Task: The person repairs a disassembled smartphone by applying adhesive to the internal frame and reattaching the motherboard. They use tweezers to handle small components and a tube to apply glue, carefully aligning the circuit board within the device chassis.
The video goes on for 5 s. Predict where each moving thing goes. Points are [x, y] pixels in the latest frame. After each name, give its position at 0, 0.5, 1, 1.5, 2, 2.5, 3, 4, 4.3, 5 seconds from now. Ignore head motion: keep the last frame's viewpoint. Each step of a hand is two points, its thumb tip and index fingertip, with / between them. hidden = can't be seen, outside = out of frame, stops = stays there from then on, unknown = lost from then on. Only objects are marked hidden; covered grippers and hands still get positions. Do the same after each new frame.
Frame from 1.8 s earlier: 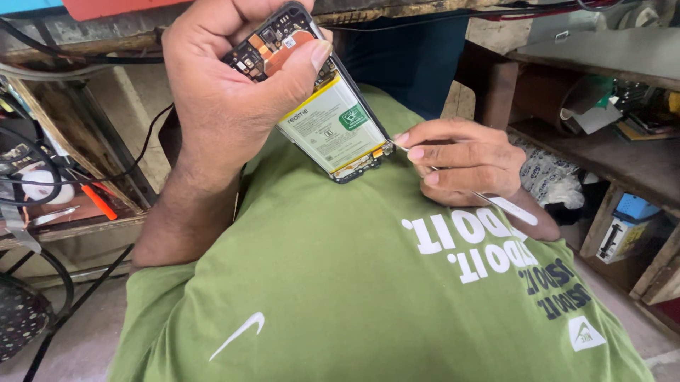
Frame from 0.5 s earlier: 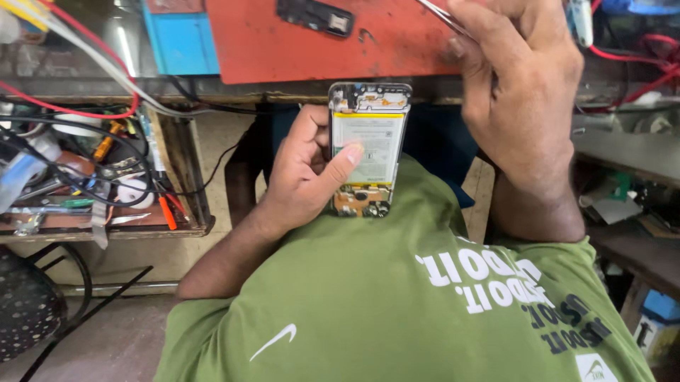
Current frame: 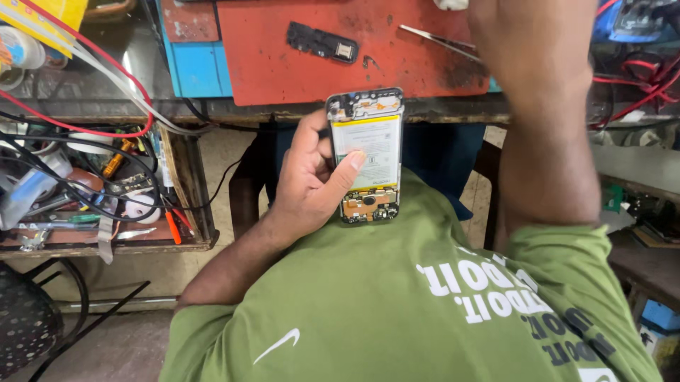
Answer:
disassembled smartphone: [367, 155] [377, 150] [384, 134] [391, 140] [397, 163] [394, 166] [395, 169] [394, 171] [396, 174] [400, 176]
small black circuit board: hidden hidden [403, 130] [408, 142] [409, 108] [397, 119] [398, 124] [398, 127] [400, 129] [396, 134]
left hand: [356, 158]/[345, 112] [367, 152]/[331, 80] [390, 150]/[391, 128] [396, 162]/[395, 147] [387, 163]/[356, 81] [388, 165]/[384, 90] [386, 161]/[386, 102] [384, 132]/[390, 115] [384, 132]/[391, 113] [381, 137]/[387, 119]

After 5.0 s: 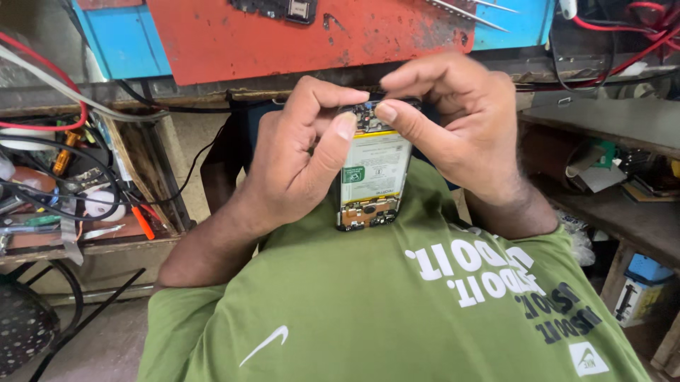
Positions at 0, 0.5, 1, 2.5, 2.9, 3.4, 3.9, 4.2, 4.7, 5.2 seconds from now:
disassembled smartphone: [375, 164] [373, 166] [369, 163] [360, 165] [360, 169] [359, 173] [363, 169] [365, 170] [357, 157] [350, 143]
metal tweezers: [459, 4] [459, 4] [459, 4] [459, 4] [459, 4] [459, 4] [459, 4] [459, 4] [459, 4] [505, 27]
small black circuit board: [367, 116] [365, 115] [358, 111] [352, 114] [352, 116] [351, 116] [351, 111] [356, 112] [340, 104] [317, 88]
left hand: [349, 121]/[355, 98] [348, 119]/[345, 102] [333, 116]/[345, 98] [336, 120]/[339, 105] [337, 126]/[338, 106] [336, 139]/[339, 106] [340, 131]/[342, 96] [346, 127]/[344, 99] [332, 122]/[332, 96] [307, 110]/[301, 90]
right hand: [388, 111]/[397, 88] [385, 113]/[382, 95] [381, 123]/[383, 96] [376, 119]/[373, 98] [362, 132]/[371, 92] [361, 127]/[374, 89] [357, 126]/[365, 51] [359, 121]/[369, 55] [479, 33]/[486, 13] [492, 59]/[501, 46]

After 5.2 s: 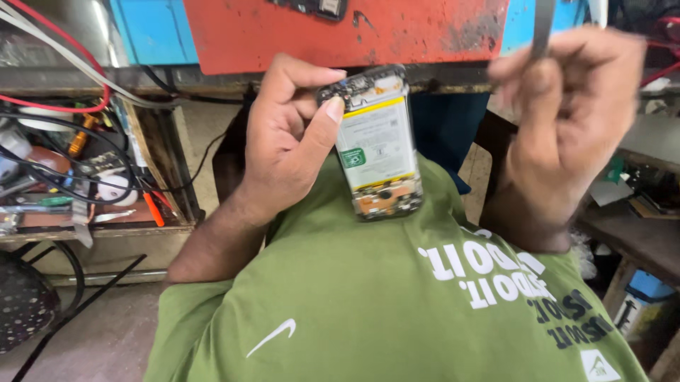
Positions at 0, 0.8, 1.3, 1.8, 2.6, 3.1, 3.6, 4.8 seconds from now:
disassembled smartphone: [374, 143] [423, 52] [422, 46] [422, 46] [421, 52] stops
metal tweezers: [542, 37] [525, 66] [513, 86] [434, 131] [427, 129] [432, 128] [430, 126] [433, 122]
left hand: [335, 109]/[330, 90] [346, 94]/[328, 17] [344, 95]/[325, 22] [349, 93]/[328, 24] [345, 97]/[328, 26] [345, 99]/[329, 28] [349, 99]/[329, 29] [344, 102]/[329, 26]
right hand: [521, 69]/[531, 57] [492, 8]/[493, 21] [481, 101]/[462, 89] [384, 116]/[399, 113] [386, 115]/[403, 113] [387, 115]/[405, 115] [385, 117]/[402, 110] [390, 114]/[403, 109]

